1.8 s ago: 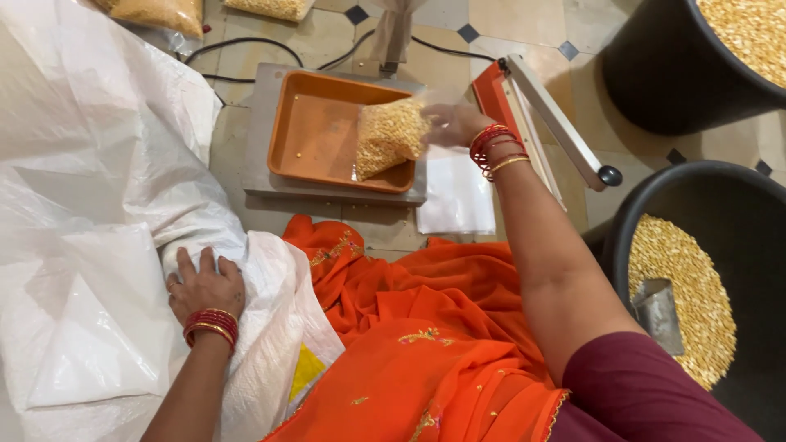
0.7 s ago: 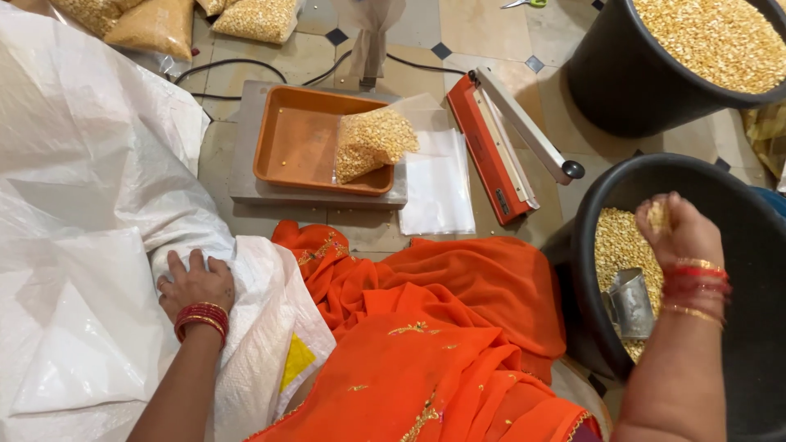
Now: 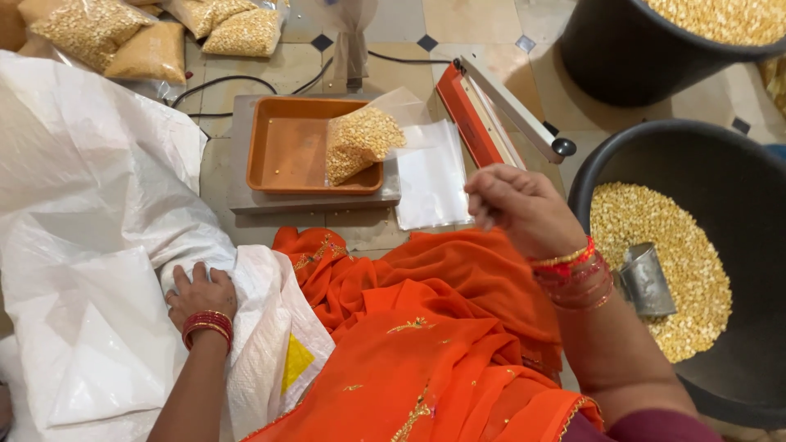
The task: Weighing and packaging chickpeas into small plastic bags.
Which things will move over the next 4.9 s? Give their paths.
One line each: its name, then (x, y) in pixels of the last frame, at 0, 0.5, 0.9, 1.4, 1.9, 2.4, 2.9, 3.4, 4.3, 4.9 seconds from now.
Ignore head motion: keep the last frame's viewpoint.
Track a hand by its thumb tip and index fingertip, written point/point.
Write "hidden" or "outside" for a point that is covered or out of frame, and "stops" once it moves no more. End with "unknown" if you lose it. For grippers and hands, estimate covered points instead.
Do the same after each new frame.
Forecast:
clear plastic bag of chickpeas: (364, 140) (364, 140) (364, 140) (364, 140) (364, 140) (363, 128) (364, 127) (350, 114) (451, 177) (433, 181)
orange heat sealer: (485, 125) (485, 125) (485, 125) (485, 125) (485, 125) (485, 125) (488, 127) (489, 141) (482, 146) (482, 146)
left hand: (214, 272)/(203, 265) (210, 274)/(197, 266) (208, 272)/(194, 263) (206, 272)/(192, 263) (200, 252)/(185, 246) (404, 158)/(394, 126) (389, 144)/(392, 137) (367, 100)/(369, 98) (477, 133)/(475, 135) (429, 137)/(428, 140)
right hand: (503, 182)/(487, 192) (439, 186)/(419, 201) (467, 207)/(462, 216) (423, 198)/(417, 207) (424, 174)/(418, 180) (464, 161)/(471, 155) (482, 174)/(509, 166) (450, 167)/(462, 149) (535, 153)/(491, 133) (494, 149)/(485, 154)

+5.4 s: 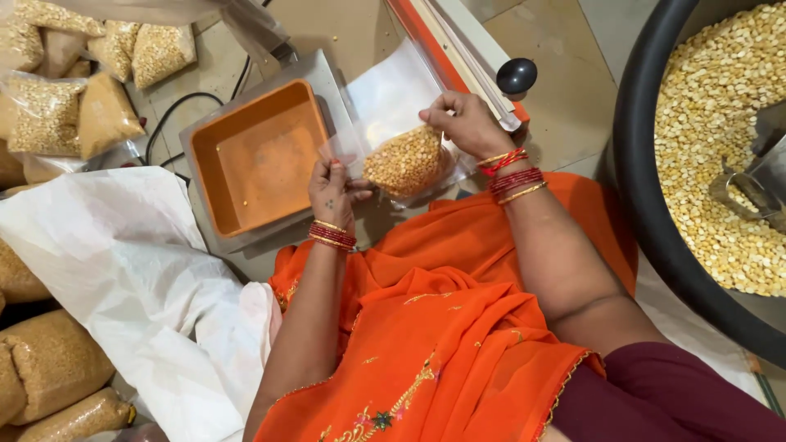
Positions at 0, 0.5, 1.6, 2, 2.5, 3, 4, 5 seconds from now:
clear plastic bag of chickpeas: (402, 156) (403, 148) (414, 104) (417, 99) (412, 94) (409, 88) (412, 84) (406, 77)
orange heat sealer: (461, 59) (461, 59) (461, 59) (461, 59) (437, 55) (428, 45) (433, 40) (426, 34)
left hand: (335, 159)/(343, 162) (335, 135)/(345, 140) (434, 175)/(429, 155) (429, 172)/(424, 150) (427, 173)/(423, 146) (429, 178)/(419, 149) (220, 330)/(190, 339) (223, 317)/(198, 327)
right hand: (426, 109)/(430, 119) (421, 109)/(428, 117) (467, 82)/(470, 101) (480, 81)/(497, 75) (481, 54)/(481, 37) (478, 48)/(496, 37) (490, 28)/(498, 38) (449, 73)/(434, 93)

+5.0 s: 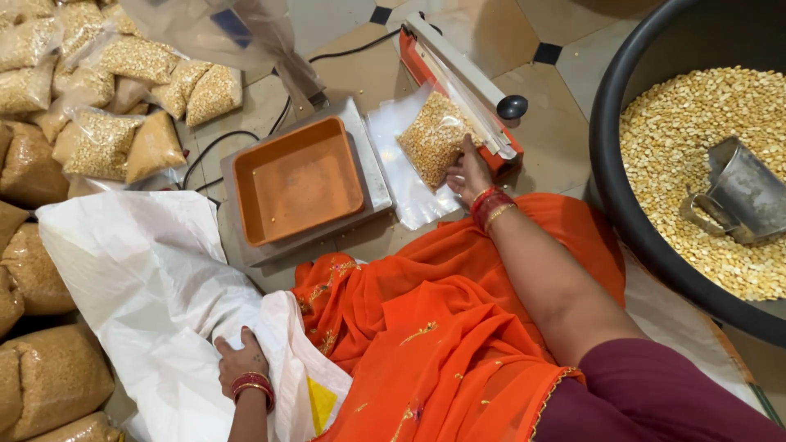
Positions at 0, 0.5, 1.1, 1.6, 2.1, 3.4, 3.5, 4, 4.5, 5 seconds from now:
clear plastic bag of chickpeas: (437, 135) (433, 133) (437, 164) (412, 199) (581, 81) hidden hidden hidden hidden hidden
clear plastic bag of chickpeas: hidden hidden hidden hidden hidden hidden hidden (427, 139) (419, 138) (403, 236)
left hand: (246, 328)/(217, 339) (246, 327)/(217, 338) (245, 319)/(217, 330) (243, 320)/(216, 331) (254, 315)/(228, 327) (253, 331)/(225, 342) (253, 331)/(224, 343) (253, 324)/(226, 335) (256, 324)/(232, 331) (340, 267)/(338, 246)
right hand: (472, 135)/(457, 153) (444, 137)/(440, 150) (492, 154)/(460, 148) (433, 210)/(415, 200) (328, 112)/(319, 92) (432, 194)/(436, 174) (426, 194)/(435, 163) (435, 182)/(442, 173) (437, 157)/(443, 162) (470, 210)/(455, 204)

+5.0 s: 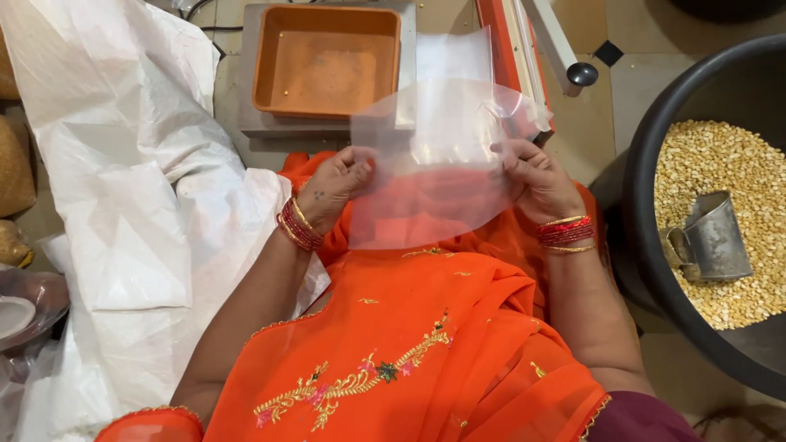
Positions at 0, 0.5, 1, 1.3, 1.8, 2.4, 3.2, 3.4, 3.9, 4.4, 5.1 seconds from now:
clear plastic bag of chickpeas: (436, 160) (329, 145) (235, 155) (246, 160) (235, 153) (213, 153) (310, 149) (347, 162) (418, 188) (438, 153) (448, 151)
left hand: (362, 161)/(362, 143) (292, 130)/(291, 141) (199, 119)/(203, 139) (207, 122)/(212, 140) (196, 119)/(201, 135) (155, 114)/(162, 135) (301, 140)/(307, 143) (384, 164)/(388, 165) (432, 210)/(429, 207) (437, 191)/(421, 190) (429, 195)/(440, 189)
right hand: (511, 161)/(498, 151) (473, 149)/(463, 143) (331, 209)/(332, 173) (321, 213)/(326, 180) (324, 203)/(331, 203) (294, 228)/(309, 231) (380, 205)/(389, 208) (422, 159)/(413, 165) (451, 174)/(448, 165) (475, 140)/(484, 126) (495, 154)/(485, 141)

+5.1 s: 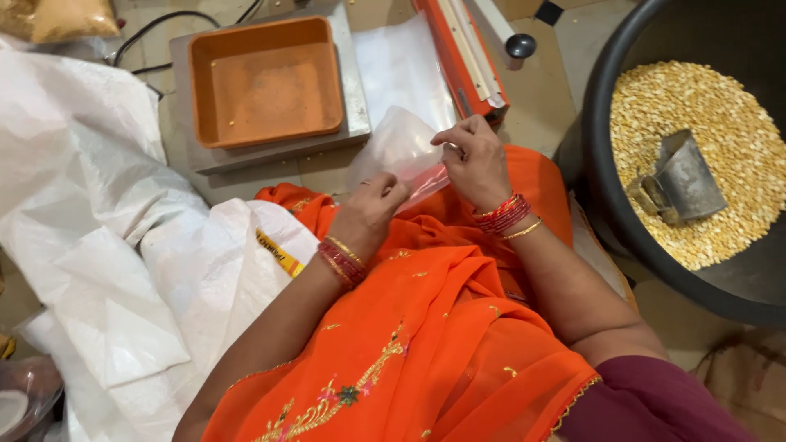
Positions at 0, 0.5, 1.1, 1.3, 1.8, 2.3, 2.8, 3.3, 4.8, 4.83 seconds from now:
clear plastic bag of chickpeas: (399, 156) (409, 174) (418, 162) (425, 170) (422, 179) (417, 182) (418, 179) (447, 146) (301, 33) (302, 37)
steel mug: (684, 179) (684, 179) (667, 166) (630, 164) (622, 150) (656, 132) (684, 111) (677, 97) (674, 218) (666, 217)
left hand: (391, 204)/(400, 196) (362, 201)/(382, 154) (378, 190)/(397, 147) (378, 189)/(399, 144) (381, 192)/(399, 151) (375, 195)/(399, 146) (378, 192)/(399, 143) (396, 158)/(419, 110) (271, 10)/outside (274, 21)/outside
right hand: (448, 148)/(435, 137) (539, 156)/(535, 135) (591, 173)/(613, 193) (571, 167)/(588, 176) (576, 155)/(582, 149) (638, 146)/(643, 134) (744, 105)/(747, 114) outside (652, 195)/(662, 198) (644, 194)/(648, 197)

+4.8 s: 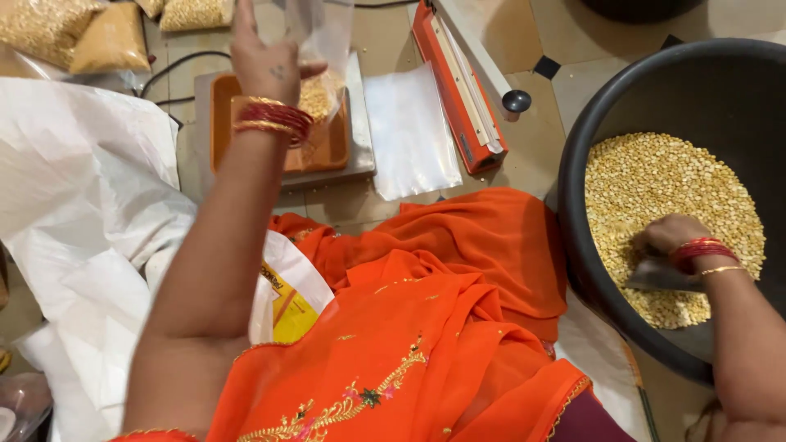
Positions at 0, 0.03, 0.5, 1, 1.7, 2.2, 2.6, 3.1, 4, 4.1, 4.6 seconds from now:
clear plastic bag of chickpeas: (319, 74) (319, 77) (320, 93) (334, 111) stops
steel mug: (663, 268) (656, 266) (663, 189) (577, 149) (383, 60) (403, 80) (606, 92) (647, 249) stops
left hand: (295, 54)/(269, 1) (297, 62)/(262, 14) (324, 116)/(285, 80) (243, 178)/(224, 158) (236, 262)/(220, 259) (242, 264)/(228, 253) (241, 258)/(226, 250) (238, 257)/(223, 252) stops
right hand: (643, 244)/(651, 247) (634, 243)/(638, 246) (713, 187)/(718, 198) unknown

